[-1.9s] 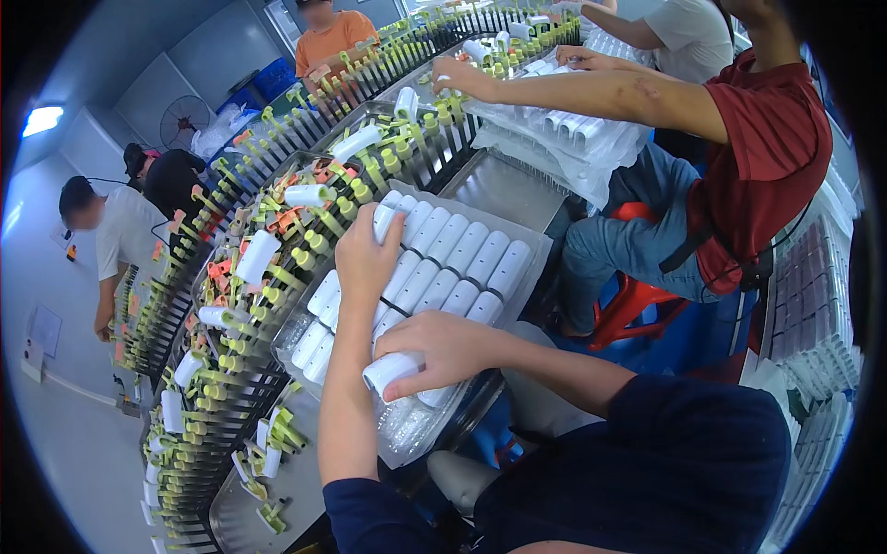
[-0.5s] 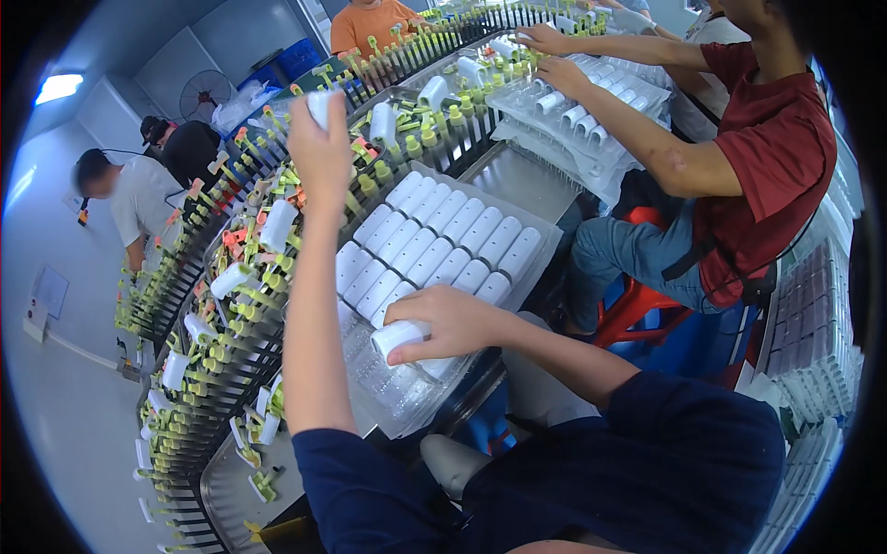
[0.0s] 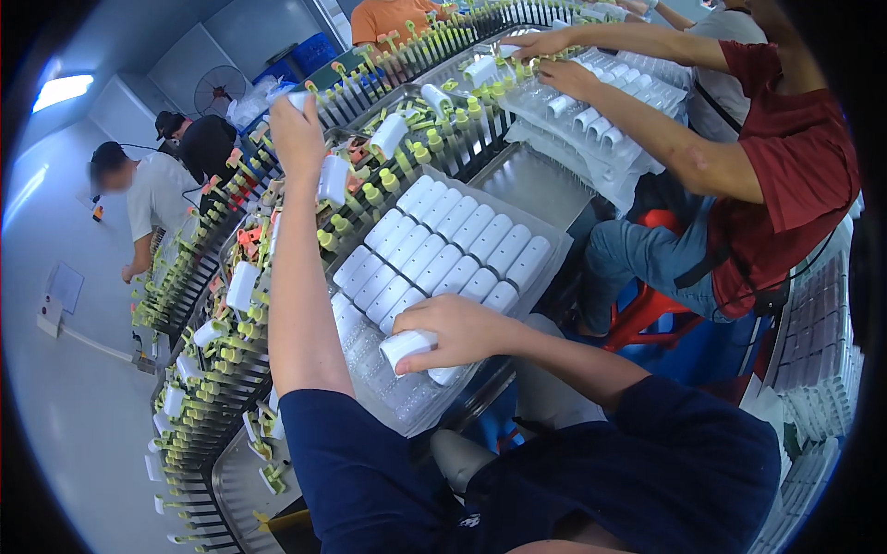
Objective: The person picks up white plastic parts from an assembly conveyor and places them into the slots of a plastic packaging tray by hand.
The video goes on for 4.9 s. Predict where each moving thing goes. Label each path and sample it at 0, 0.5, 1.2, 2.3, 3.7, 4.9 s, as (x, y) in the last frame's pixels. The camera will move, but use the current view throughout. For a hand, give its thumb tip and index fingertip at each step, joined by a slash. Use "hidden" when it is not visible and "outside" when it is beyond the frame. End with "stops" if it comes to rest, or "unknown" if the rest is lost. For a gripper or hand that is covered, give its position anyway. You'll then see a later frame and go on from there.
white plastic shell: (409, 349) (407, 347) (408, 334) (414, 343) (417, 328) (414, 322)
white plastic shell: (297, 104) (275, 187) (320, 241) (422, 192) (303, 438) (297, 417)
green clip with white cover: (272, 479) (272, 479) (272, 479) (272, 479) (272, 479) (270, 416)
left hand: (315, 96)/(292, 101) (288, 177)/(273, 187) (335, 236)/(311, 221) (438, 195)/(416, 185) (287, 429)/(287, 429) (278, 413)/(281, 411)
right hand: (401, 373)/(409, 344) (401, 372)/(409, 343) (401, 360)/(408, 331) (407, 368)/(401, 334) (410, 349)/(412, 320) (404, 345)/(407, 318)

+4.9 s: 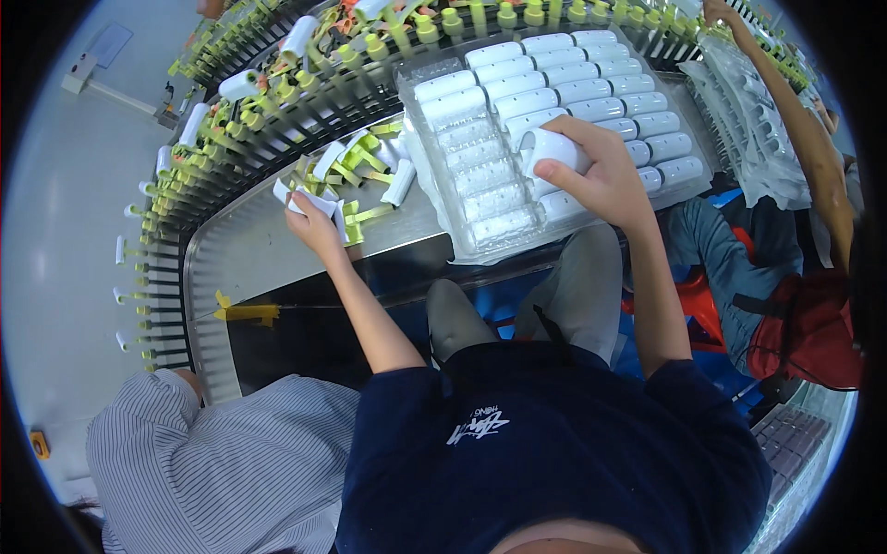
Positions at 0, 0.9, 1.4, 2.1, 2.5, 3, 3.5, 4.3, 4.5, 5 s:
white plastic shell: (554, 154) (556, 155) (546, 166) (555, 162) (549, 166) (552, 165) (554, 163) (549, 166) (541, 168) (558, 163)
white plastic shell: (313, 205) (364, 200) (279, 209) (317, 233) (348, 249) (319, 264) (346, 248) (319, 222) (340, 145) (639, 49)
green clip with white cover: (286, 194) (290, 210) (299, 192) (319, 207) (319, 207) (319, 207) (318, 218) (326, 193) hidden hidden
left hand: (294, 194)/(297, 193) (340, 183)/(353, 194) (266, 198)/(269, 201) (298, 219)/(308, 226) (335, 234)/(339, 237) (302, 256)/(306, 255) (330, 233)/(325, 231) (300, 210)/(304, 207) (332, 135)/(325, 123) (653, 66)/(636, 39)

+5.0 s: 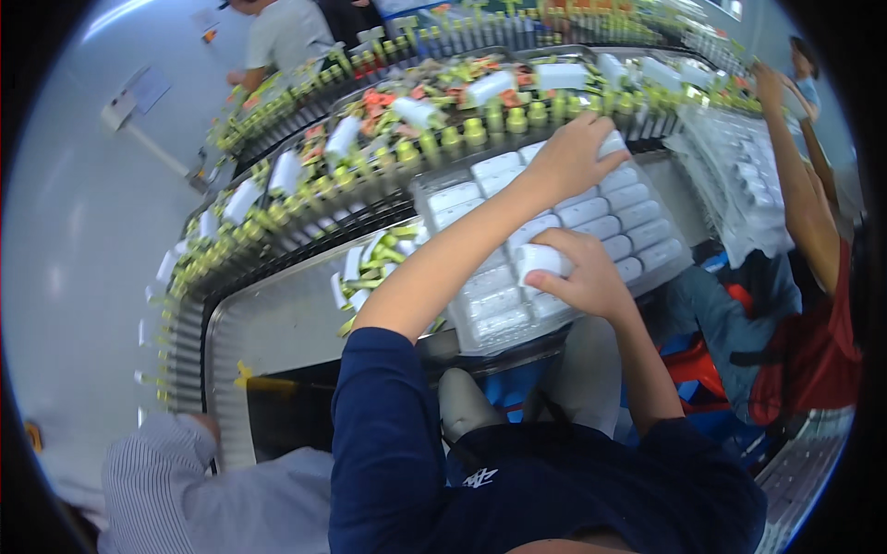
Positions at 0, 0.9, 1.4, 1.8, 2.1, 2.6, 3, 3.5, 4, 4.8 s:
white plastic shell: (542, 263) (521, 274) stops
white plastic shell: (610, 144) (581, 149) stops
left hand: (622, 158)/(607, 134) (599, 150)/(581, 142) stops
right hand: (526, 284)/(531, 249) (508, 297)/(511, 260) stops

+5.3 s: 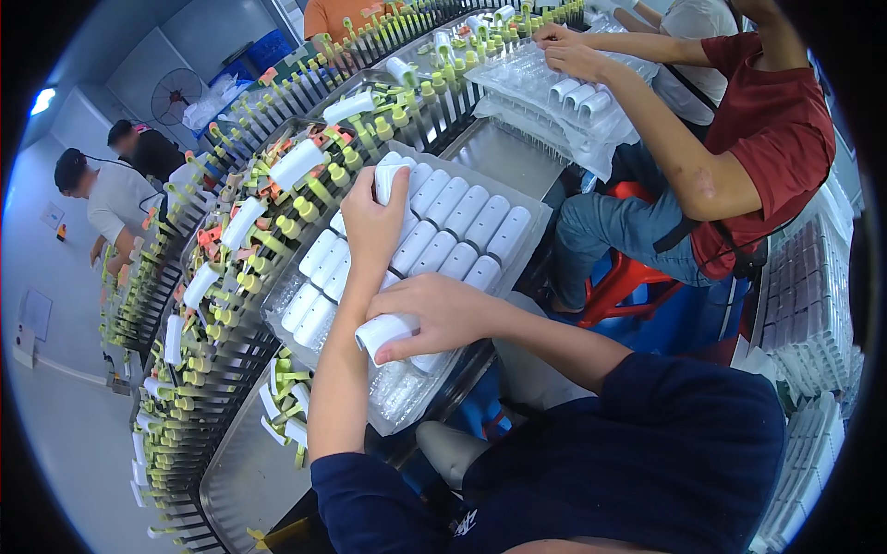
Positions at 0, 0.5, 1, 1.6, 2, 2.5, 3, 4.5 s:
white plastic shell: (391, 184) (390, 183) (390, 183) (392, 183) (391, 183) (391, 183) (368, 175) hidden
left hand: (406, 172)/(389, 177) (406, 173)/(389, 178) (406, 173)/(389, 178) (406, 173)/(390, 179) (406, 172)/(389, 179) (407, 172)/(389, 180) (384, 164)/(372, 170) (238, 245)/(218, 238)

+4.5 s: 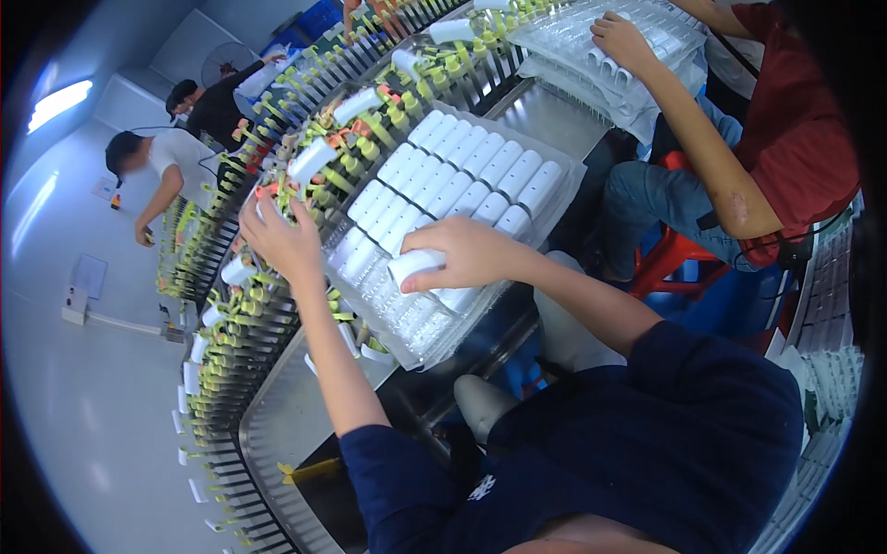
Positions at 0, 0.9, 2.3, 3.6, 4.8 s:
white plastic shell: (345, 249) (345, 249) (307, 125) (244, 251) hidden
white plastic shell: (358, 263) (358, 263) (358, 263) (358, 263) (340, 160)
left hand: (289, 196)/(270, 191) (305, 234)/(310, 235) (320, 136)/(310, 114) (262, 252)/(234, 246) (350, 162)/(336, 149)

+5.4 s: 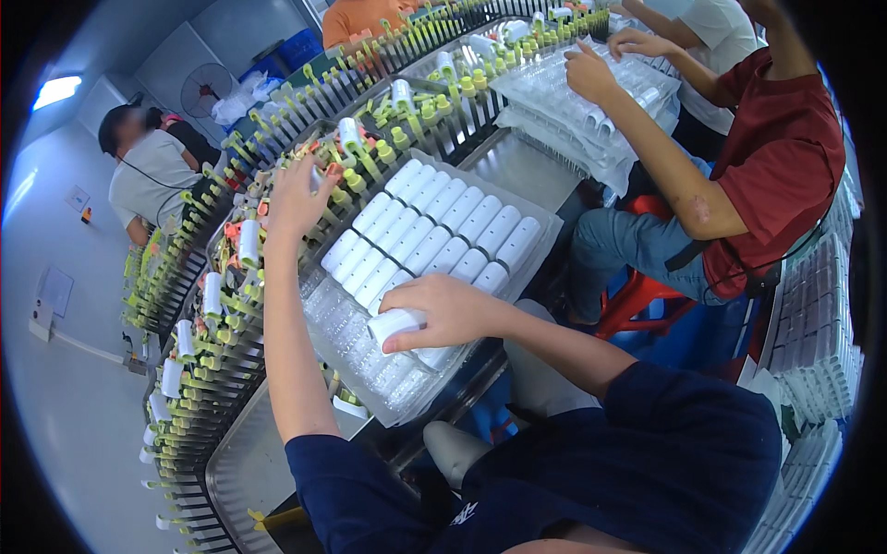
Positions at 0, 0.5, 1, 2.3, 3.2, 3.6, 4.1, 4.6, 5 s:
white plastic shell: (313, 179) (247, 241) hidden hidden hidden hidden hidden hidden hidden
white plastic shell: (340, 251) (340, 251) (351, 238) (404, 178) stops
left hand: (331, 182)/(318, 166) (299, 239)/(286, 218) (357, 225)/(346, 236) (419, 172)/(401, 169) stops

